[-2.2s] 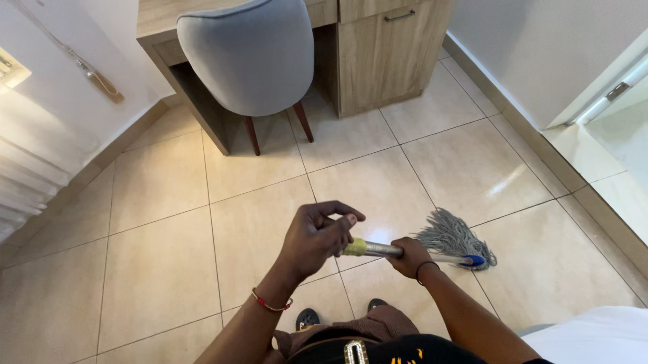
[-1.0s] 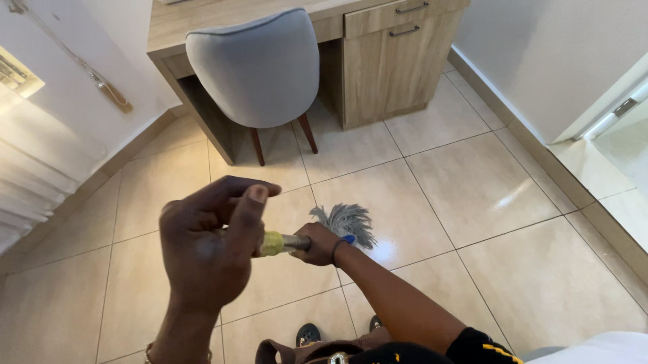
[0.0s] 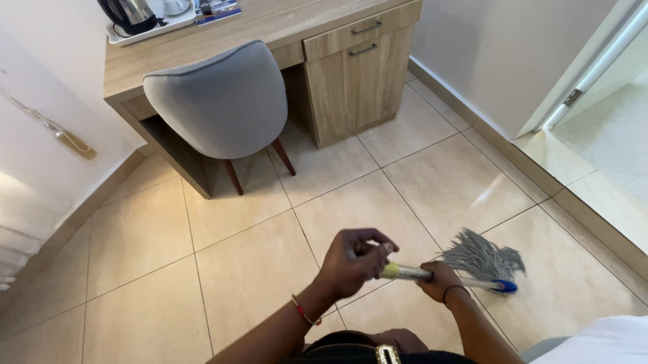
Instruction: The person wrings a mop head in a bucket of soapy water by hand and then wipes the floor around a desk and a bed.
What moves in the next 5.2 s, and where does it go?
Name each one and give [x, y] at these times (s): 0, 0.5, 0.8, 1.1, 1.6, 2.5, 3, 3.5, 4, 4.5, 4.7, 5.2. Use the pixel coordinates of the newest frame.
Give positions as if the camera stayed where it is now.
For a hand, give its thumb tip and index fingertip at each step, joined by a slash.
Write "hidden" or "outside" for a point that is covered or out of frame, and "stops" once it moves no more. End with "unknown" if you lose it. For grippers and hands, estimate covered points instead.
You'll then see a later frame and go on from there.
grey string mop with metal handle: [421, 274] [354, 275] [316, 261] [311, 247] [302, 260] [357, 276] [289, 254] [280, 263] [364, 279] [389, 293] [343, 273] [299, 227]
left hand: [389, 247]/[394, 252] [299, 233]/[306, 241] [280, 241]/[285, 243] [335, 265]/[335, 265] [198, 212]/[220, 219] [277, 223]/[291, 230] [284, 221]/[289, 227] [161, 193]/[190, 201] [274, 222]/[289, 227] [323, 242]/[334, 250] [268, 215]/[283, 226] [287, 222]/[291, 230]
right hand: [416, 281]/[422, 278] [349, 280]/[357, 283] [312, 266]/[318, 268] [298, 255]/[305, 252] [302, 271]/[310, 272] [346, 284]/[361, 289] [272, 266]/[279, 261] [278, 277]/[289, 277] [365, 289]/[370, 291] [382, 301]/[391, 302] [333, 283]/[348, 288] [268, 256]/[266, 249]

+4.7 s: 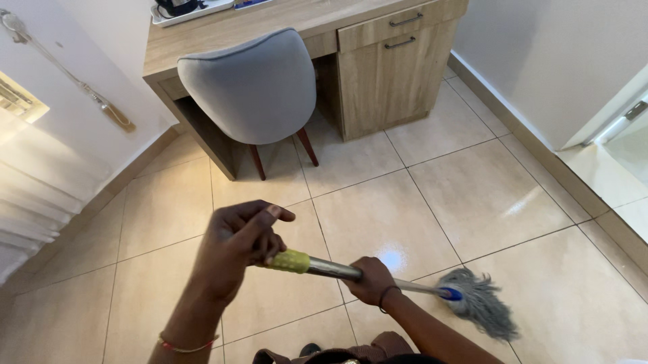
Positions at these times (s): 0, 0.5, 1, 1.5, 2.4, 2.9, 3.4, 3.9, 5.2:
grey string mop with metal handle: [351, 273] [311, 221] [301, 235] [397, 287] [299, 268] [300, 273] [407, 283] [396, 291] [357, 247]
left hand: [276, 209]/[292, 221] [292, 220]/[297, 227] [194, 136]/[220, 152] [326, 231]/[338, 239] [276, 259]/[284, 260] [164, 202]/[196, 212] [344, 232]/[356, 241] [333, 247]/[343, 260] [274, 171]/[291, 183]
right hand: [342, 279]/[357, 286] [280, 244]/[279, 237] [300, 248]/[310, 250] [396, 294]/[402, 293] [293, 271]/[300, 268] [298, 278]/[309, 280] [401, 283]/[408, 286] [394, 293]/[398, 296] [353, 256]/[359, 257]

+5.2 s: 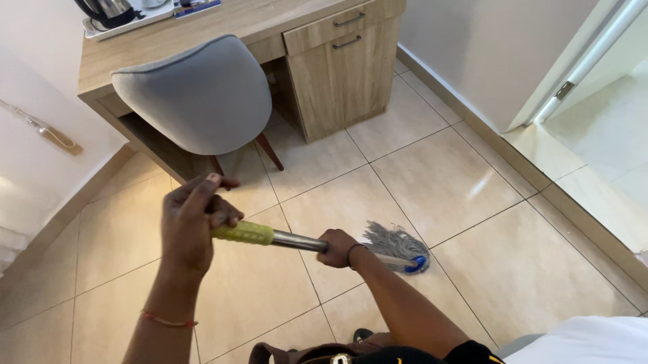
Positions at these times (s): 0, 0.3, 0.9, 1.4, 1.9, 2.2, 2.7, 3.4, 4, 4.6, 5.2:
grey string mop with metal handle: [318, 246] [389, 259] [288, 251] [213, 248] [317, 259] [327, 252] [265, 180] [283, 170] [368, 161] [255, 157] [293, 172]
left hand: [215, 177]/[235, 188] [330, 221]/[341, 230] [200, 220]/[219, 231] [60, 198]/[93, 201] [248, 236]/[260, 239] [264, 225]/[273, 230] [213, 130]/[224, 143] [181, 116]/[196, 119] [330, 119]/[337, 128] [187, 65]/[196, 83] [187, 117]/[201, 121]
right hand: [321, 256]/[327, 256] [387, 263]/[393, 263] [292, 253]/[299, 256] [232, 257]/[239, 255] [338, 262]/[339, 262] [345, 262]/[346, 260] [269, 201]/[269, 201] [283, 197]/[288, 193] [373, 180]/[374, 180] [245, 193]/[253, 194] [298, 194]/[304, 198]

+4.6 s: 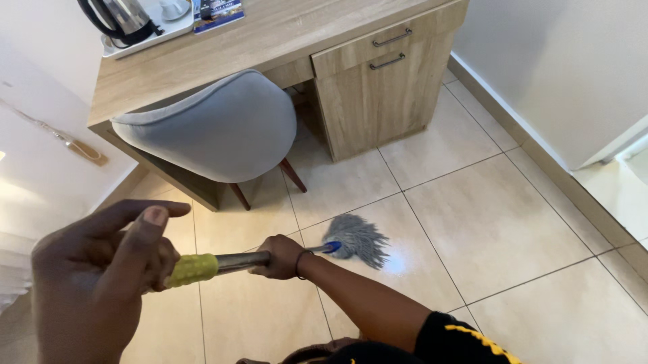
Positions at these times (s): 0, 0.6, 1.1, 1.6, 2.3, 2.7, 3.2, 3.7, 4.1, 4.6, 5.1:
grey string mop with metal handle: [260, 259] [308, 254] [429, 274] [313, 268] [210, 309] [287, 295] [354, 301] [231, 309] [189, 323] [278, 288] [370, 302]
left hand: [156, 211]/[175, 217] [177, 218]/[196, 218] [383, 265]/[388, 273] [205, 223]/[227, 233] [29, 303]/[60, 295] [164, 280]/[182, 280] [285, 301]/[296, 309] [109, 325]/[140, 328] [10, 328]/[58, 318] [138, 270]/[163, 267] [295, 292]/[306, 300]
right hand: [252, 272]/[261, 270] [315, 261]/[321, 265] [429, 278]/[437, 271] [311, 268]/[328, 273] [232, 308]/[241, 307] [303, 295]/[308, 291] [366, 299]/[373, 290] [245, 302]/[259, 300] [209, 321]/[218, 317] [299, 292]/[300, 293] [378, 300]/[385, 294]

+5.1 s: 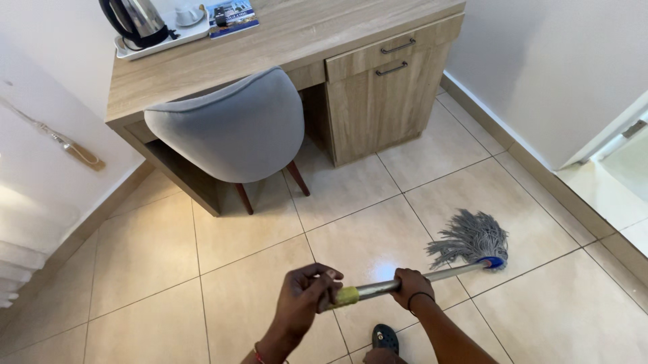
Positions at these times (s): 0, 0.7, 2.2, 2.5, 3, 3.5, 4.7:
grey string mop with metal handle: [391, 286] [279, 261] [421, 271] [355, 276] [219, 338] [270, 347] outside
left hand: [332, 272]/[341, 279] [215, 226]/[234, 232] [376, 233]/[382, 243] [296, 235]/[307, 246] [61, 333]/[100, 334] [104, 329]/[147, 323] outside
right hand: [390, 290]/[397, 283] [270, 272]/[280, 269] [419, 277]/[422, 279] [355, 279]/[363, 282] [232, 331]/[247, 329] [278, 332]/[284, 334] [323, 355]/[336, 361]

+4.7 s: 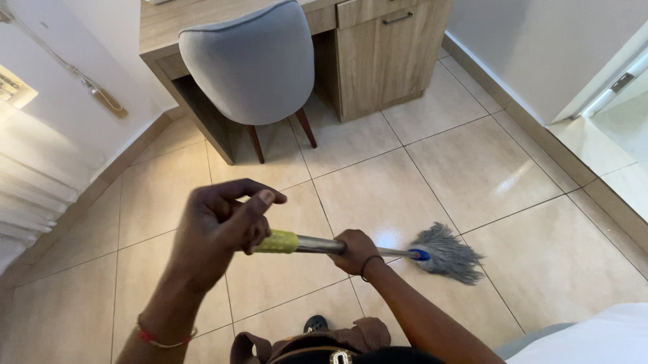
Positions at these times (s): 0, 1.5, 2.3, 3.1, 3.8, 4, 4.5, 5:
grey string mop with metal handle: [335, 247] [407, 285] [312, 233] [352, 257] [342, 254] [317, 232] [303, 224] [398, 276]
left hand: [270, 195]/[280, 207] [355, 244]/[366, 260] [300, 211]/[305, 217] [271, 191]/[286, 200] [273, 194]/[290, 208] [289, 198]/[300, 208] [206, 140]/[228, 153] [332, 214]/[343, 223]
right hand: [328, 252]/[339, 258] [405, 286]/[411, 286] [308, 233]/[313, 234] [355, 263]/[359, 266] [340, 253]/[347, 260] [313, 236]/[320, 236] [305, 233]/[309, 235] [400, 279]/[403, 282]

